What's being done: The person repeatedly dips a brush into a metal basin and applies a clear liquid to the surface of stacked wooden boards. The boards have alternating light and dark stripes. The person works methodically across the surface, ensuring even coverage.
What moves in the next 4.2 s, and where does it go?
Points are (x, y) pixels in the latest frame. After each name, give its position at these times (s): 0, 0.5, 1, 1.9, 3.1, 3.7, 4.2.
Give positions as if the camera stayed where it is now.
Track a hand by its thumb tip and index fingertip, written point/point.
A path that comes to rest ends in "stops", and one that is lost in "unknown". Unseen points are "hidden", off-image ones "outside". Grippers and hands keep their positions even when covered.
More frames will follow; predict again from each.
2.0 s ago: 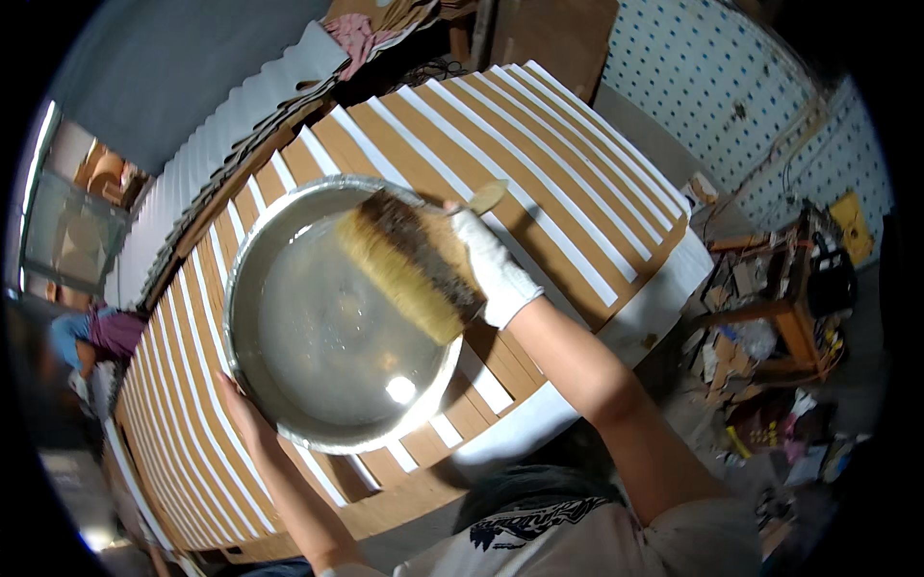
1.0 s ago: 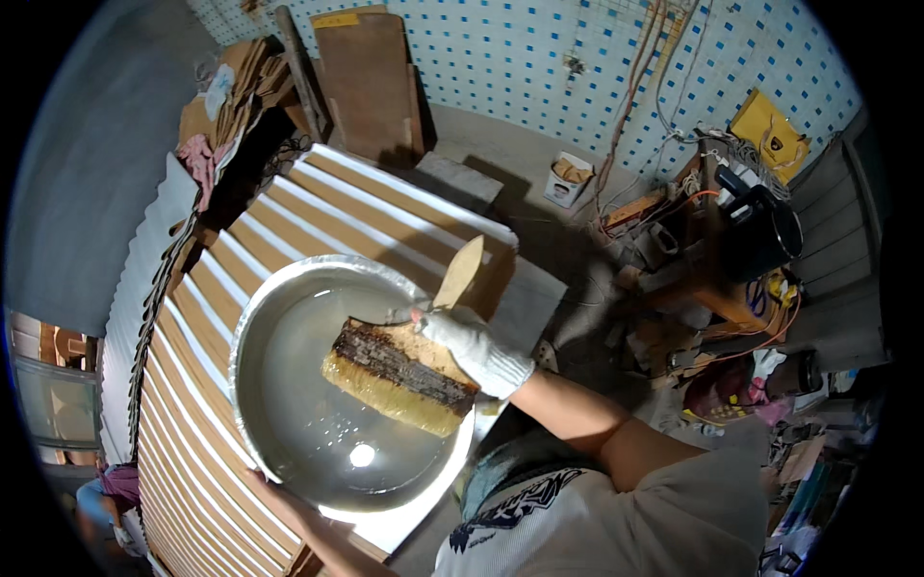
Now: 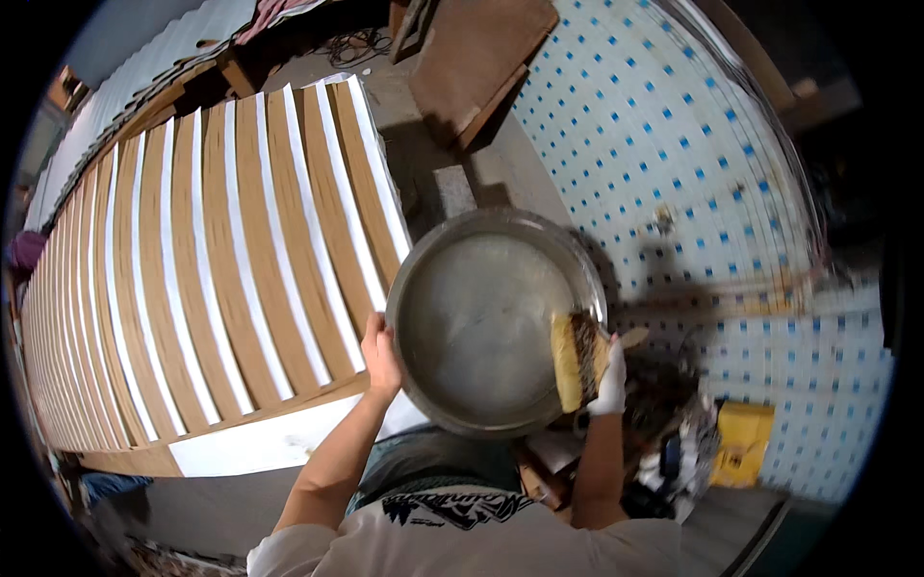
round metal basin: (495, 322) (496, 231) (454, 201) (462, 205) stops
wide wooden-handled brush: (586, 358) (565, 252) (505, 197) (483, 184) (503, 215) (203, 190) (157, 239)
left hand: (385, 327)/(387, 329) (432, 294)/(425, 293) (419, 272)/(407, 275) (472, 307)/(473, 312) (350, 431)/(357, 426) (302, 487)/(312, 479) (259, 549)/(275, 553)
right hand: (617, 333)/(591, 327) (584, 227)/(572, 229) (518, 170)/(510, 176) (498, 177)/(489, 175) (526, 208)/(517, 215) (219, 155)/(218, 170) (159, 209)/(158, 220)

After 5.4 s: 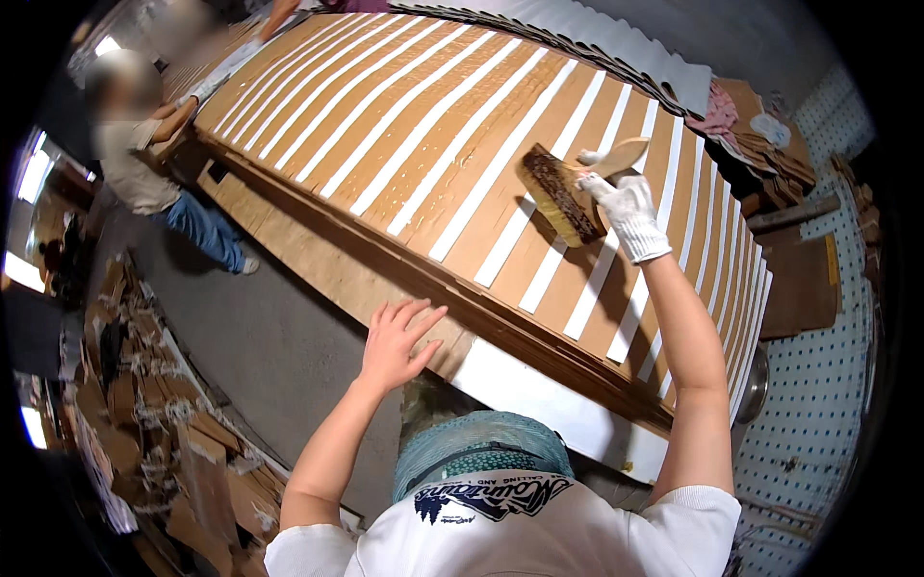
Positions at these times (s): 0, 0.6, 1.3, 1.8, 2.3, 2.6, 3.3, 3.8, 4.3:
wide wooden-handled brush: (567, 192) (520, 146) (583, 61) (505, 169) (472, 165) (446, 226) (441, 243) (509, 243) (532, 224)
left hand: (437, 342)/(442, 310) (415, 294)/(437, 273) (402, 312)/(421, 299) (411, 301)/(432, 289) (411, 290)/(440, 269) (383, 262)/(398, 243) (375, 262)/(393, 235) (406, 288)/(439, 264) (401, 287)/(439, 264)
right hand: (586, 178)/(587, 161) (535, 153)/(552, 147) (590, 69)/(603, 65) (526, 172)/(516, 153) (493, 177)/(487, 162) (461, 231)/(448, 218) (464, 243)/(455, 229) (535, 257)/(520, 235) (560, 239)/(552, 218)

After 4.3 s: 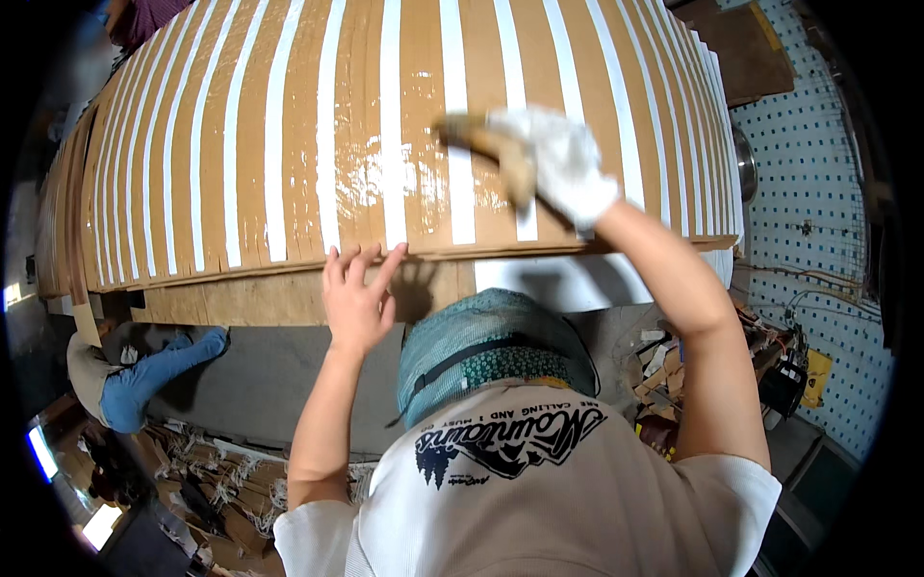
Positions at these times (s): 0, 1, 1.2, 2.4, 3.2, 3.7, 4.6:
wide wooden-handled brush: (479, 141) outside outside (482, 243) (499, 30) outside outside
left hand: (380, 294)/(402, 247) (396, 318)/(402, 290) (386, 324)/(400, 287) (385, 291)/(403, 241) (384, 301)/(407, 251) (395, 320)/(405, 289) (401, 307)/(416, 284)
right hand: (523, 142)/(499, 122) outside outside (518, 227)/(498, 221) (519, 40)/(547, 26) outside outside

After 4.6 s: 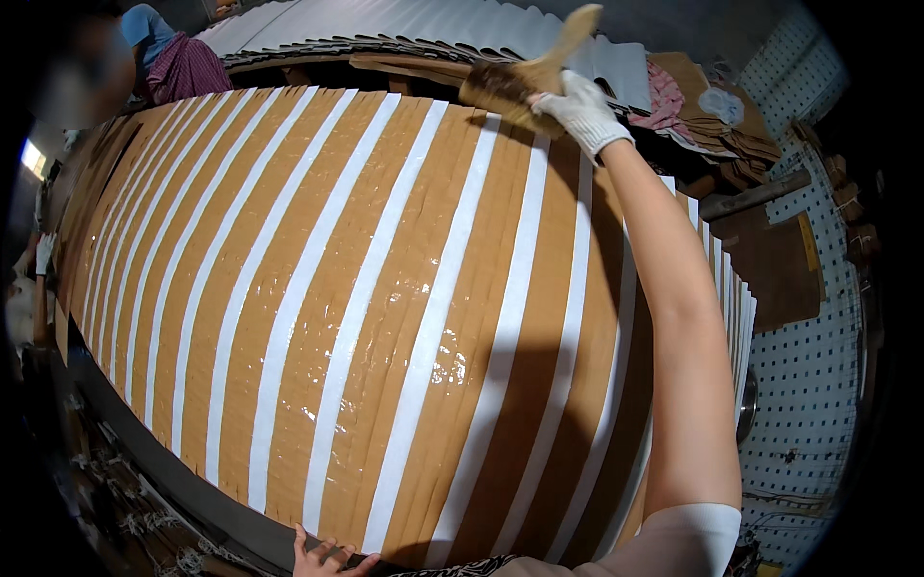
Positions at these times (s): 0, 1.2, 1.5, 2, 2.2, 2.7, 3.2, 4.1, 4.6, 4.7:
wide wooden-handled brush: (520, 87) (383, 520) (368, 394) (332, 492) (336, 544) (423, 556) (517, 497) (574, 167) (486, 142) (507, 107)
left hand: (359, 567)/(379, 559) (364, 557)/(385, 546) (366, 554)/(389, 543) (297, 531)/(289, 518) (280, 507)/(258, 490) (318, 513)/(254, 483) (326, 517)/(255, 483) (317, 533)/(258, 499) (324, 540)/(259, 506) (329, 538)/(263, 502)
right hand: (535, 100)/(549, 97) (426, 508)/(394, 493) (417, 428)/(387, 398) (370, 522)/(347, 504) (380, 551)/(347, 533) (452, 565)/(427, 559) (525, 534)/(525, 513) (592, 184)/(611, 169) (512, 140)/(528, 119) (517, 119)/(531, 101)

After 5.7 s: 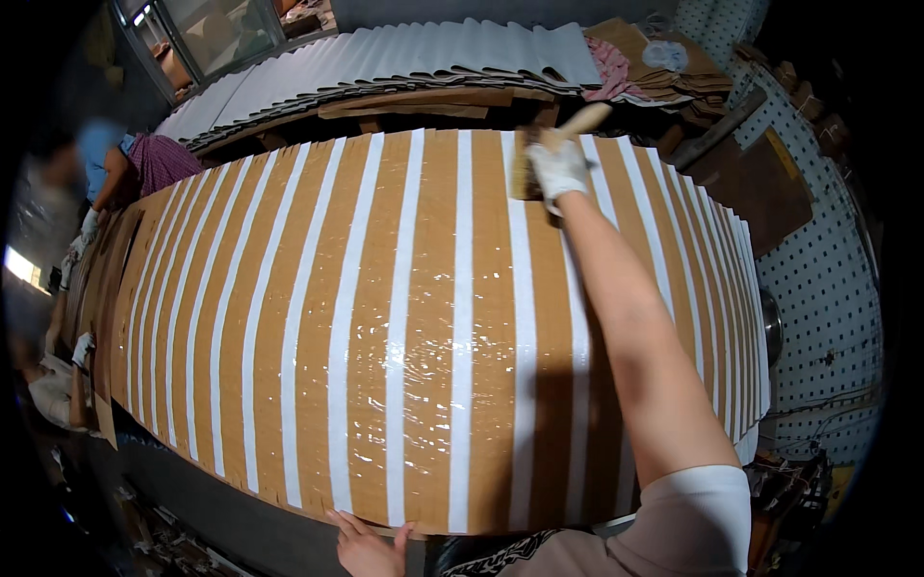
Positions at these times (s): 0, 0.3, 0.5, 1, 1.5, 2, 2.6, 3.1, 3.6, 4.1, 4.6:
wide wooden-handled brush: (534, 159) (664, 198) (606, 149) (252, 214) (659, 232) (452, 214) (485, 255) (660, 314) (264, 340) (645, 352) (688, 358)
left hand: (411, 528)/(343, 516) (409, 525)/(338, 514) (417, 522)/(342, 511) (417, 521)/(355, 509) (407, 517)/(336, 509) (422, 518)/(349, 510) (414, 513)/(345, 505) (419, 505)/(350, 498) (430, 510)/(360, 501) (407, 506)/(341, 498) (362, 494)/(340, 484)
right hand: (535, 146)/(549, 145) (665, 180)/(679, 184) (598, 132)/(614, 135) (261, 241)/(272, 221) (653, 219)/(667, 221) (451, 199)/(462, 200) (483, 252)/(497, 235) (663, 285)/(679, 267) (263, 336)/(270, 310) (647, 347)/(670, 322) (696, 354)/(714, 323)

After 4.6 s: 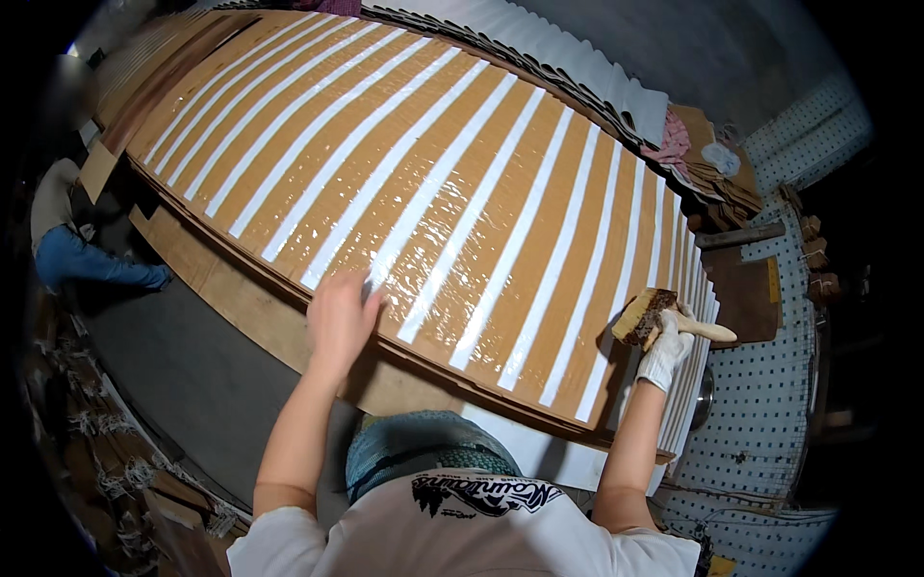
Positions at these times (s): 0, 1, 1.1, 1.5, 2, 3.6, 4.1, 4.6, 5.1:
wide wooden-handled brush: (657, 319) (645, 377) (645, 366) (641, 325) (631, 303) (621, 325) (435, 191) (453, 215) (568, 298)
left hand: (385, 296)/(365, 282) (405, 139)/(405, 143) (389, 153)/(394, 157) (233, 349)/(236, 337) (293, 523)/(295, 522) (269, 471)/(275, 467) (276, 305)/(271, 292) (271, 273)/(268, 260) (278, 295)/(277, 268)
right hand: (665, 314)/(682, 303) (662, 377)/(675, 367) (661, 368)/(673, 356) (659, 323)/(666, 304) (653, 302)/(650, 284) (648, 313)/(646, 292) (446, 159)/(457, 156) (457, 212)/(469, 200) (580, 271)/(589, 261)

